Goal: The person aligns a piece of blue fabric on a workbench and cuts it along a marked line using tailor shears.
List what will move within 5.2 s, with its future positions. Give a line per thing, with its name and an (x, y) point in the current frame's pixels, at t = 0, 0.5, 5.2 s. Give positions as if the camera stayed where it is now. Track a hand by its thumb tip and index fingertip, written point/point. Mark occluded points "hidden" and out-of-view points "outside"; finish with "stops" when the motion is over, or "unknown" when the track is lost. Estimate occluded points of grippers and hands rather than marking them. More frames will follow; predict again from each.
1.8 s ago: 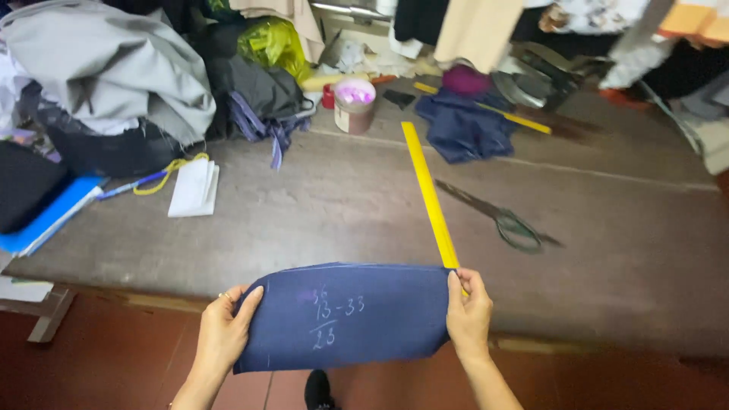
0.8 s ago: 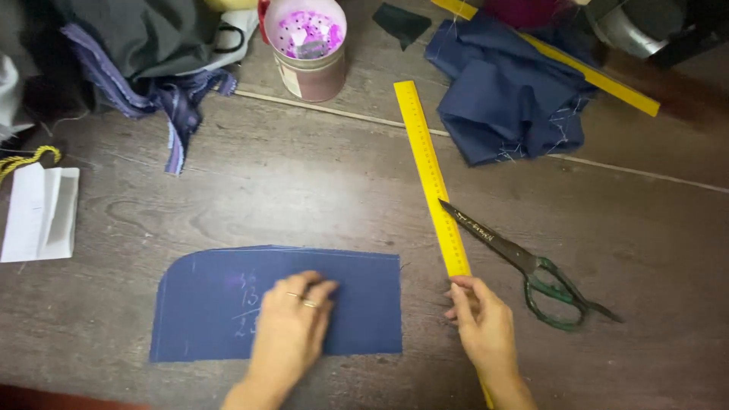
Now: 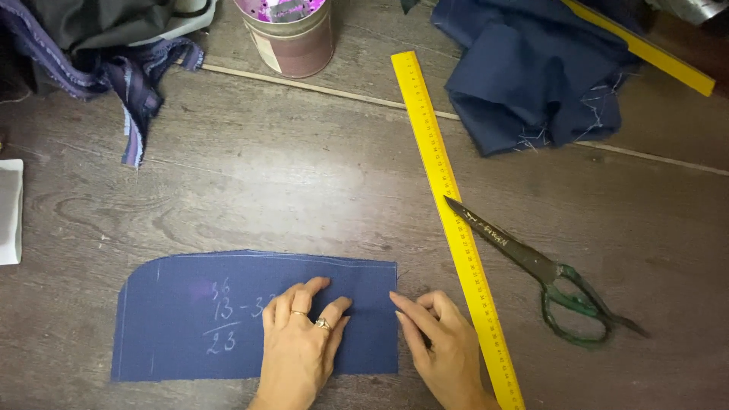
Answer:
left hand: (347, 317)/(347, 302) (328, 325)/(350, 297) unknown
right hand: (403, 315)/(390, 295) (382, 320)/(375, 296) outside

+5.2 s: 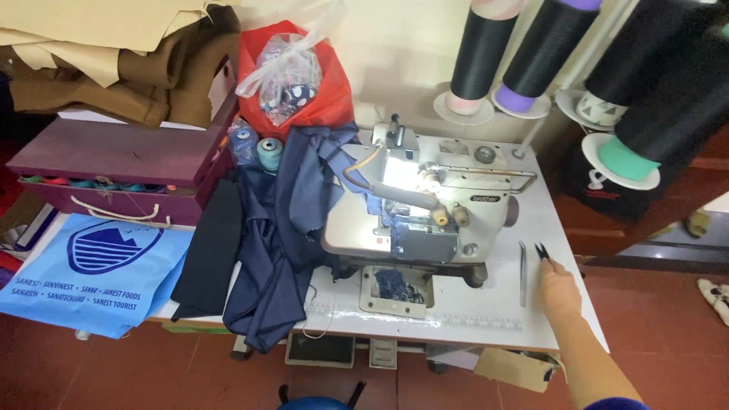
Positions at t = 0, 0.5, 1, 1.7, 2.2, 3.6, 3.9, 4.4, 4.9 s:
small thread snips: (543, 255) (557, 302) outside (399, 401) (299, 219) (298, 205) (295, 204) (288, 194) (319, 222)
long navy fabric panel: (303, 188) (303, 188) (303, 188) (303, 188) (303, 188) (264, 182) (261, 182) (261, 183) (246, 156)
right hand: (548, 290)/(549, 267) (560, 301)/(552, 302) outside (385, 389)/(388, 380) (279, 209)/(281, 219) (296, 194)/(287, 210) (292, 194)/(284, 208) (286, 184)/(279, 200) (319, 213)/(296, 232)

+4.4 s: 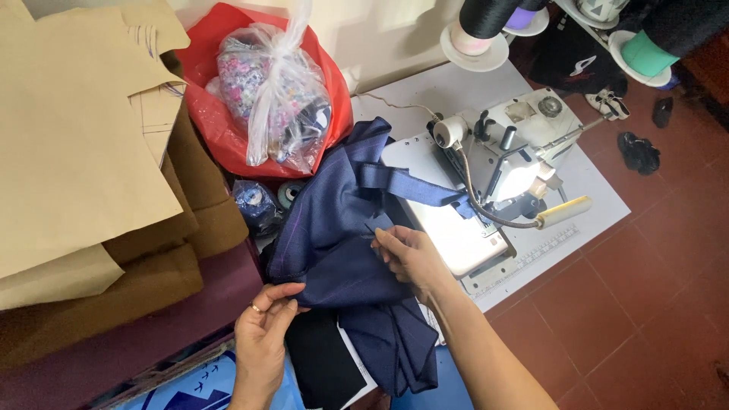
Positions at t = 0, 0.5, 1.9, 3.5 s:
small thread snips: (375, 235) (454, 256) (374, 217) (578, 215)
long navy fabric panel: (335, 239) (341, 234) (244, 263) (317, 241)
left hand: (295, 300)/(301, 286) (303, 295)/(305, 268) (135, 366)/(138, 328) (343, 331)/(359, 303)
right hand: (375, 229)/(377, 249) (458, 249)/(436, 278) (378, 213)/(375, 235) (620, 244)/(595, 243)

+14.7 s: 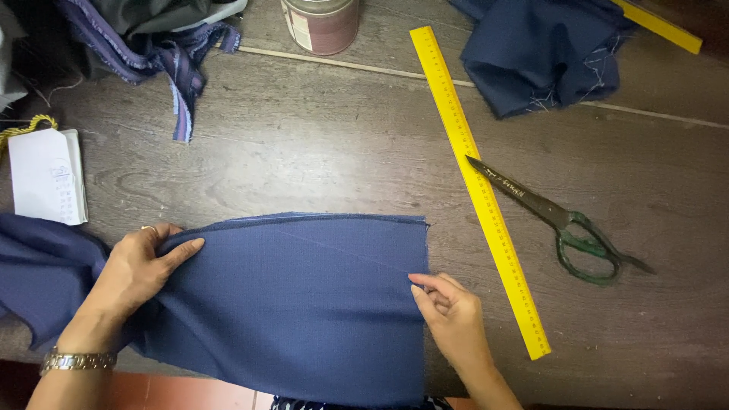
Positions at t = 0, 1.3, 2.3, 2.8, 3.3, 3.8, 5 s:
long navy fabric panel: (246, 300) (224, 308) (217, 300) (215, 299) (216, 295) stops
left hand: (199, 244)/(192, 251) (171, 269)/(149, 294) (164, 256)/(154, 262) (162, 251)/(149, 255) (170, 250)/(155, 249) (170, 248)/(157, 244) (174, 247)/(163, 242)
right hand: (414, 291)/(407, 281) (412, 288)/(408, 280) (412, 291)/(407, 279) (409, 292)/(404, 281) (409, 292)/(405, 281) (427, 327)/(422, 322) (296, 285)/(302, 238)

